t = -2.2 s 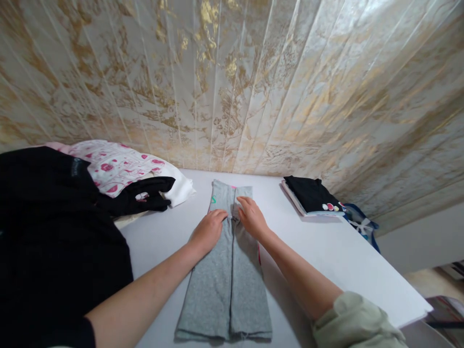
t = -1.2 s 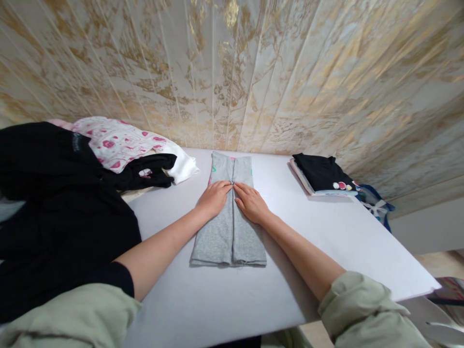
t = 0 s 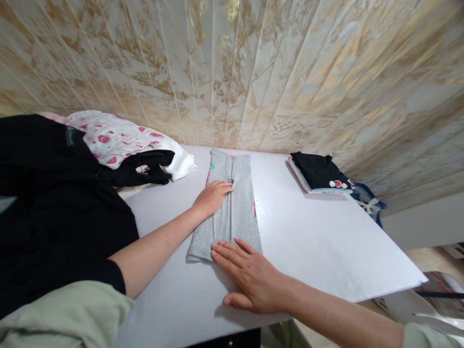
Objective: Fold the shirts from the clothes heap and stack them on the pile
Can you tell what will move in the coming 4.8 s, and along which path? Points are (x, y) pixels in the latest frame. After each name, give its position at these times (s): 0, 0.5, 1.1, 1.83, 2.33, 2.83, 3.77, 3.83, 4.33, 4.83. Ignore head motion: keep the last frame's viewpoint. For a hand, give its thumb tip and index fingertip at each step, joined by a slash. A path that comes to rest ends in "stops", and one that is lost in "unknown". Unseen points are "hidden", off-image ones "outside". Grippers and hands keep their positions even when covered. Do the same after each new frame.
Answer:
gray and pink printed T-shirt: (229, 203) (228, 203) (227, 203) (228, 199) (228, 200) (228, 243) (225, 215) (224, 214) (225, 211) (226, 202)
left hand: (224, 192)/(234, 191) (231, 223)/(236, 209) (212, 258)/(217, 255) (218, 257)/(222, 249) (215, 252)/(219, 258) (230, 226)/(223, 231) (204, 186)/(201, 188) (204, 186)/(201, 187) (203, 180)/(199, 183) (205, 178)/(202, 183)
right hand: (224, 302)/(211, 253) (244, 247)/(232, 233) (245, 262)/(234, 254) (244, 246)/(233, 244) (243, 257)/(227, 253) (242, 227)/(245, 227) (246, 189)/(247, 190) (245, 190)/(247, 191) (244, 184)/(249, 189) (246, 180)/(249, 185)

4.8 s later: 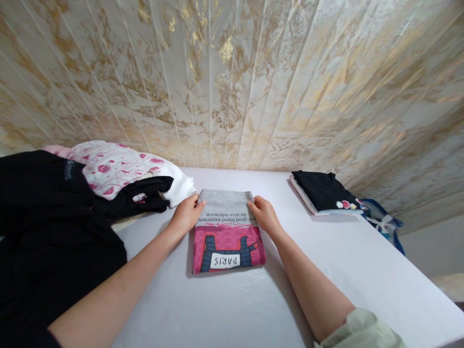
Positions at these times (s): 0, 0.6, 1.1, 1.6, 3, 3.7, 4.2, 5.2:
gray and pink printed T-shirt: (228, 230) (227, 230) (228, 231) (243, 201) (234, 218) stops
left hand: (205, 205)/(201, 210) (201, 204)/(199, 203) (205, 202)/(203, 200) (211, 200)/(221, 196) (236, 231)/(234, 238) (232, 240)/(238, 242) (234, 232)/(235, 235) (232, 227)/(234, 228)
right hand: (248, 205)/(252, 210) (248, 205)/(250, 203) (247, 203)/(250, 205) (274, 193)/(267, 193) (252, 223)/(247, 223) (250, 240)/(244, 234) (248, 235)/(244, 234) (251, 226)/(248, 226)

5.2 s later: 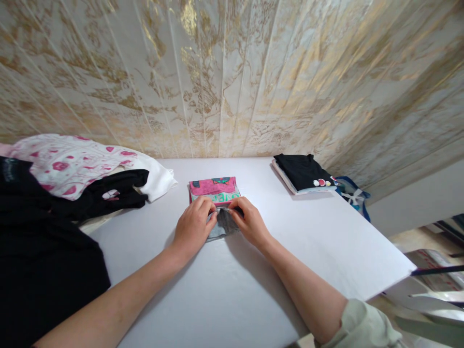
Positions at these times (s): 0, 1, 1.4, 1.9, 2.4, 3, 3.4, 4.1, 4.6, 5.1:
left hand: (214, 214)/(216, 215) (222, 235)/(224, 227) (222, 233)/(224, 226) (222, 235)/(226, 227) (225, 240)/(228, 226) (229, 236)/(230, 235) unknown
right hand: (233, 211)/(229, 211) (237, 228)/(231, 227) (234, 225)/(230, 226) (233, 230)/(230, 229) (232, 221)/(231, 223) (232, 227)/(231, 230) (234, 225)/(230, 228) (231, 223)/(229, 230) (233, 215)/(228, 219) (238, 211)/(237, 218)

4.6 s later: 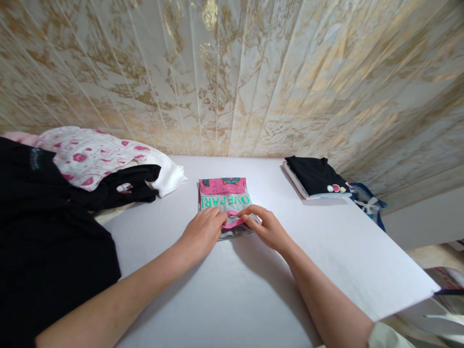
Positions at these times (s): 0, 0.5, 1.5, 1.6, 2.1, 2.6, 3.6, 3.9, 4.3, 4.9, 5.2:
gray and pink printed T-shirt: (225, 205) (225, 206) (225, 208) (225, 207) (226, 207) (227, 211) (226, 210) (230, 213) (227, 217) stops
left hand: (219, 227)/(225, 228) (228, 227)/(230, 226) (239, 246)/(249, 230) (240, 249)/(248, 231) (241, 239)/(246, 232) (256, 228)/(260, 230) (225, 241)/(228, 232) (206, 239)/(208, 236) (203, 199)/(201, 204) (210, 201)/(206, 204) (207, 201)/(205, 203)
right hand: (243, 217)/(238, 220) (247, 212)/(246, 220) (254, 227)/(255, 222) (255, 227)/(254, 223) (263, 218)/(261, 219) (269, 231)/(265, 232) (254, 229)/(253, 231) (253, 238)/(251, 240) (247, 218)/(240, 216) (255, 212)/(259, 215) (254, 214)/(257, 215)

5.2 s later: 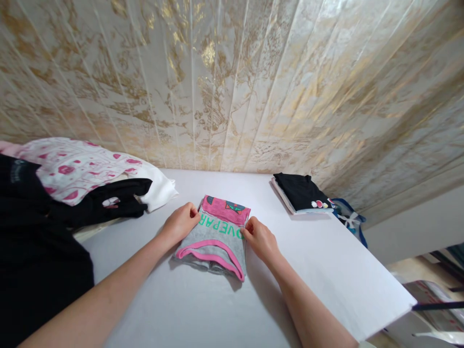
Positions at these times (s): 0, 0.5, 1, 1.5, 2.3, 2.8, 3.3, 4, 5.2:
right hand: (245, 230)/(248, 231) (244, 227)/(249, 230) (247, 223)/(249, 226) (246, 225)/(248, 227) (246, 225)/(248, 227) (247, 225)/(249, 228) (247, 221)/(249, 227) stops

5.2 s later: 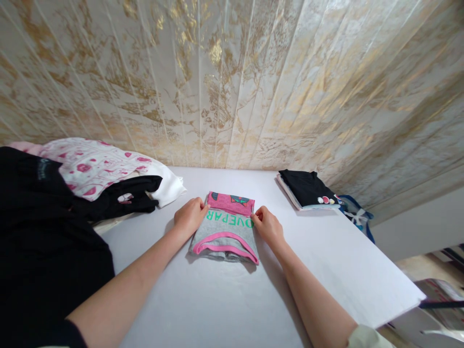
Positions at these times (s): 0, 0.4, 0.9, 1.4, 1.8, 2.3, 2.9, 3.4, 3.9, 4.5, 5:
gray and pink printed T-shirt: (228, 224) (227, 225) (228, 225) (228, 224) (230, 225) (229, 224) (205, 223) (213, 227) stops
left hand: (207, 206)/(202, 212) (204, 211)/(201, 216) (220, 212)/(220, 201) (237, 230)/(235, 211) (234, 229)/(231, 216) (231, 227)/(226, 217) (220, 219)/(219, 210) (231, 228)/(237, 219) (206, 209)/(202, 194) (193, 201)/(192, 195) (193, 205)/(190, 207)
right hand: (254, 216)/(256, 218) (253, 220)/(256, 222) (253, 225)/(257, 227) (251, 213)/(248, 212) (224, 213)/(221, 203) (224, 207)/(223, 197) (234, 229)/(235, 236) (237, 224)/(235, 228) (230, 229)/(226, 216) stops

